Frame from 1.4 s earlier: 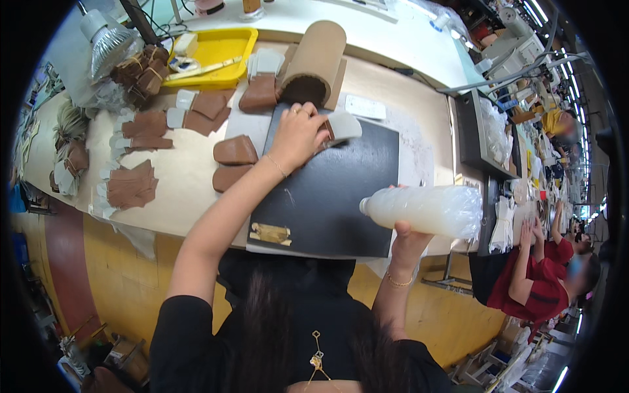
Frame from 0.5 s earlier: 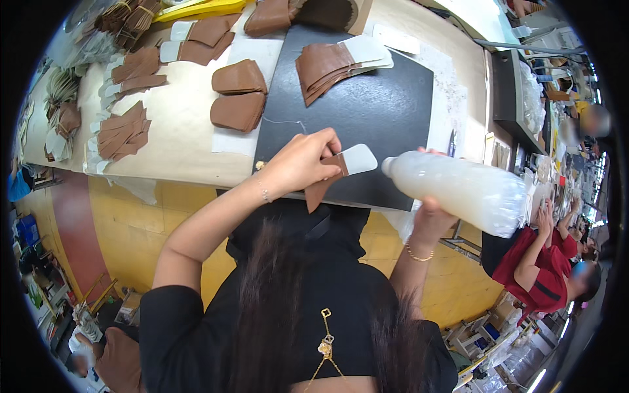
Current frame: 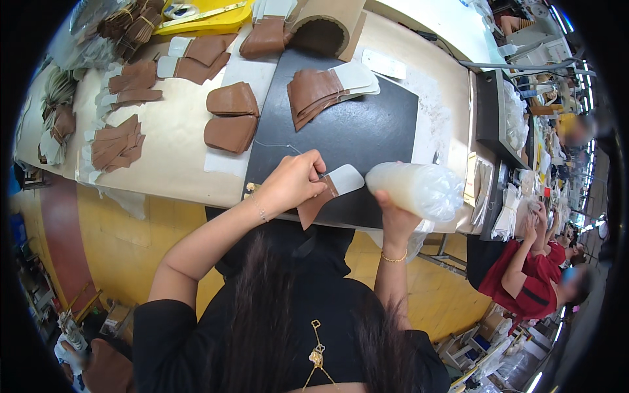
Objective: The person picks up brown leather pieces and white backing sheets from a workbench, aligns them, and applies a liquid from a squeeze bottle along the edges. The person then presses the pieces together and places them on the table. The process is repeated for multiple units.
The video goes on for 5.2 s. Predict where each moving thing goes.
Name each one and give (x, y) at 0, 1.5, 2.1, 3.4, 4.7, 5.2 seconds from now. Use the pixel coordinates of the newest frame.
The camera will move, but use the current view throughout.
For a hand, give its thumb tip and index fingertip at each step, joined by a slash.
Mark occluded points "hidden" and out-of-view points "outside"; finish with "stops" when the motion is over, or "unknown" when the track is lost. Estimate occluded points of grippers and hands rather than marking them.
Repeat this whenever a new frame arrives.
translucent plastic squeeze bottle: (417, 190) (445, 177) (450, 191) (420, 182) (436, 148) (447, 162)
brown leather piece with white tab: (325, 191) (198, 54) (196, 59) (196, 59) (196, 59) hidden
brown leather piece with white tab: (327, 85) (327, 85) (333, 82) (334, 171) (329, 174) (196, 46)
left hand: (325, 187)/(317, 173) (212, 69)/(190, 61) (325, 88)/(320, 69) (326, 174)/(323, 156) (326, 176)/(318, 164) (212, 71)/(200, 49)
right hand: (361, 198)/(390, 169) (414, 180)/(442, 158) (419, 201)/(445, 165) (377, 187)/(406, 158) (393, 144)/(413, 139) (426, 164)/(445, 147)

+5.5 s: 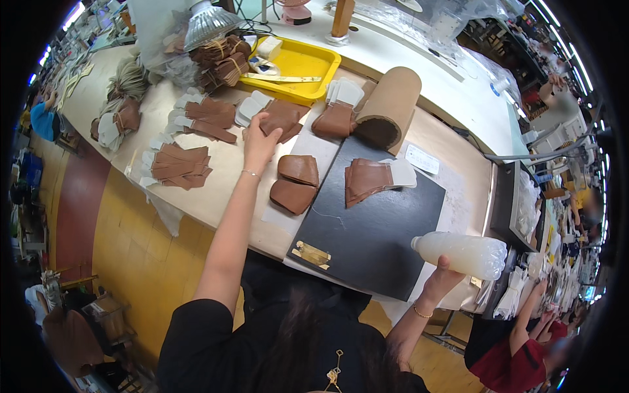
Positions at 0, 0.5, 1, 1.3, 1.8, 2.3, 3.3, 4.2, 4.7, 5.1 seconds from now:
translucent plastic squeeze bottle: (461, 253) (456, 260) (461, 266) (461, 266) (464, 268) (464, 271) (420, 252) (403, 239) (458, 245) (459, 249)
brown leather piece with white tab: (378, 176) (385, 172) (377, 174) (378, 171) (379, 171) (376, 170) (362, 244) (355, 249) (361, 210) (273, 106)
left hand: (278, 130)/(264, 115) (383, 176)/(382, 161) (373, 174)/(372, 161) (375, 174)/(376, 159) (373, 175)/(371, 162) (370, 174)/(363, 165) (366, 243)/(361, 229) (367, 244)/(360, 229) (357, 216)/(366, 199) (286, 113)/(268, 98)
right hand: (443, 253)/(463, 238) (435, 264)/(459, 240) (441, 270)/(465, 249) (446, 273)/(467, 248) (449, 276)/(470, 252) (450, 279)/(473, 256) (382, 259)/(407, 238) (374, 239)/(398, 228) (438, 242)/(459, 233) (441, 249)/(460, 236)

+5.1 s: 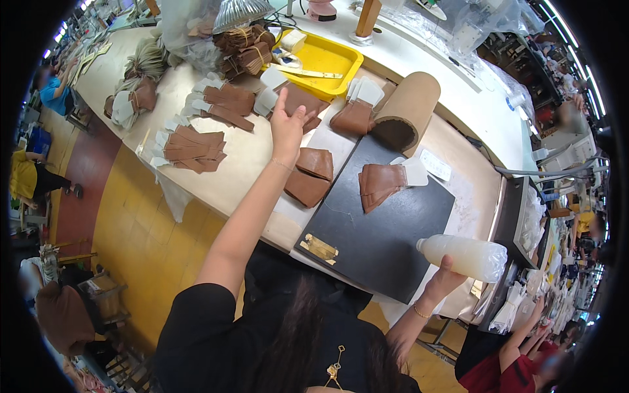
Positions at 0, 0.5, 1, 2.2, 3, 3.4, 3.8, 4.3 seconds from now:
translucent plastic squeeze bottle: (464, 256) (465, 264) (465, 274) (467, 273) (453, 264) (433, 243) (444, 225) (467, 234)
brown leather piece with white tab: (391, 177) (391, 177) (400, 176) (405, 177) (374, 245) (373, 245) (375, 244) (371, 250)
left hand: (306, 106)/(289, 90) (351, 139)/(355, 138) (395, 176)/(394, 169) (393, 180)/(387, 173) (372, 240)/(362, 238) (373, 241)/(362, 239) (375, 241)/(363, 240) (373, 245)/(371, 240)
right hand: (448, 254)/(466, 244) (451, 264)/(466, 251) (446, 273)/(468, 258) (452, 277)/(471, 260) (426, 264)/(449, 248) (397, 237)/(418, 233) (404, 226)/(419, 223) (439, 227)/(453, 225)

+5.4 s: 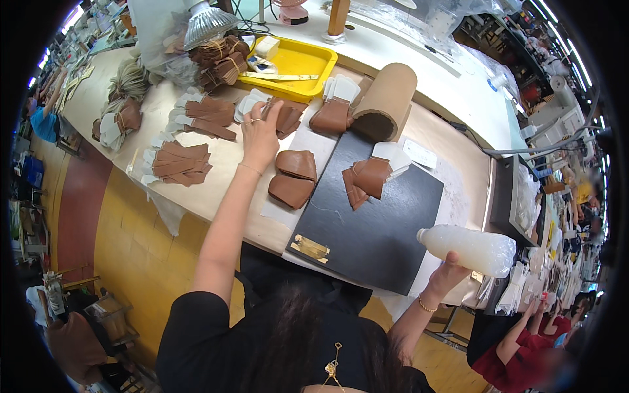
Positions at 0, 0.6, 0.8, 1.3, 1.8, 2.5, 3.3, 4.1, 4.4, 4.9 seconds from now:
translucent plastic squeeze bottle: (469, 249) (467, 254) (461, 249) (468, 260) (408, 243) (408, 232) (461, 237) (463, 254) (466, 260) (470, 261)
brown leather piece with white tab: (375, 170) (375, 170) (375, 170) (388, 187) (359, 243) (358, 248) (273, 102) (273, 109) stops
brown leather piece with white tab: hidden hidden hidden hidden (377, 171) (377, 171) (377, 171) (380, 167) (392, 169) (363, 210)
left hand: (269, 129)/(276, 104) (299, 129)/(289, 115) (362, 166)/(349, 150) (387, 188)/(389, 177) (371, 235)/(369, 217) (373, 239)/(367, 217) (283, 109)/(269, 96) (382, 170)/(383, 155) (385, 167)/(390, 165) (367, 201)/(370, 200)
right hand: (452, 252)/(474, 235) (451, 259)/(472, 239) (446, 255)/(468, 233) (457, 267)/(474, 243) (379, 244)/(397, 234) (379, 232)/(398, 223) (441, 235)/(463, 225) (441, 256)/(467, 237) (447, 260)/(470, 244) (452, 262)/(475, 247)

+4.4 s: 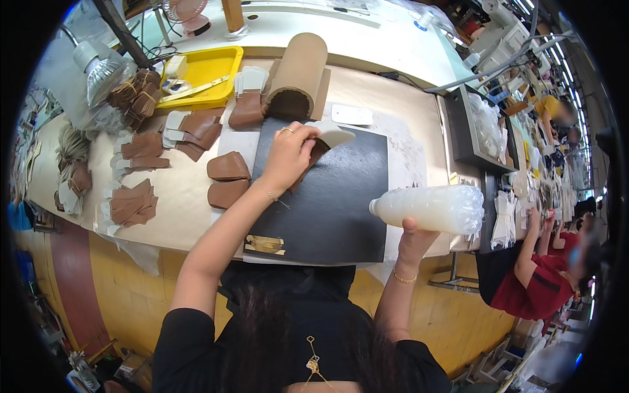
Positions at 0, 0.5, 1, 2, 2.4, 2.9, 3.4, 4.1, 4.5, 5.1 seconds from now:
translucent plastic squeeze bottle: (429, 209) (435, 209) (360, 210) (405, 170) (423, 186) (432, 184) (425, 188) (426, 190) stops
brown leather piece with white tab: (318, 140) (304, 191) (313, 222) (316, 218) (234, 144) (190, 130) stops
brown leather piece with white tab: hidden (309, 145) (309, 145) (309, 145) (309, 145) (309, 145) (309, 145) (314, 137) (313, 150) (326, 212)
left hand: (312, 141)/(317, 136) (304, 180)/(308, 178) (316, 214)/(313, 200) (317, 218)/(309, 206) (234, 165)/(231, 142) (226, 137)/(215, 124) (322, 146)/(312, 135) (321, 148)/(314, 134) (323, 161)/(337, 146) (330, 209)/(337, 204)
right hand: (405, 216)/(431, 190) (412, 217)/(439, 191) (330, 221)/(348, 203) (371, 176)/(392, 167) (403, 190)/(422, 172) (417, 193)/(431, 178) (405, 201)/(432, 174) (410, 204)/(428, 178) (413, 203)/(432, 180) (417, 202)/(428, 180)

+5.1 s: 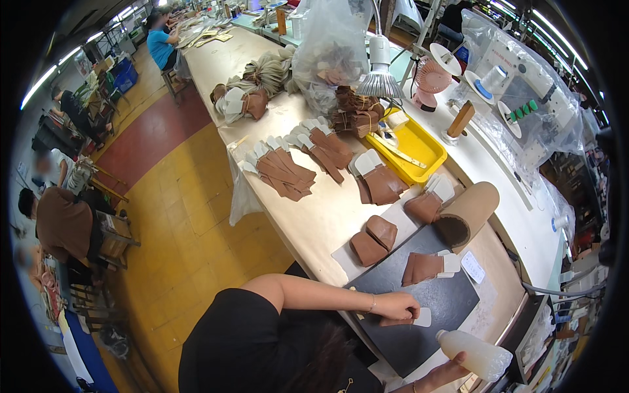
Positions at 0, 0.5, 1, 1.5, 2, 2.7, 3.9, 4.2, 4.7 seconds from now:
translucent plastic squeeze bottle: (476, 354) (465, 352) (429, 336) (445, 335) (467, 326) (476, 348) (468, 364) (471, 368) (434, 328)
brown leather piece with white tab: (408, 316) (406, 316) (403, 315) (406, 315) (410, 316) (417, 245) (393, 184) stops
brown leather piece with white tab: (432, 265) (432, 265) (432, 265) (432, 265) (432, 265) (432, 265) (441, 261) (442, 289) (398, 313)
left hand: (408, 316)/(413, 317) (406, 319)/(406, 318) (405, 316)/(406, 302) (405, 317)/(406, 302) (408, 316)/(408, 301) (401, 256)/(420, 244) (432, 266)/(440, 255) (432, 285)/(438, 278) (404, 310)/(403, 298)
right hand: (464, 355)/(477, 347) (451, 346)/(468, 350) (404, 325)/(425, 320) (426, 321)/(441, 323) (441, 312)/(454, 316) (462, 333)/(479, 338) (454, 352)/(477, 351) (458, 355)/(479, 356) (406, 321)/(431, 317)

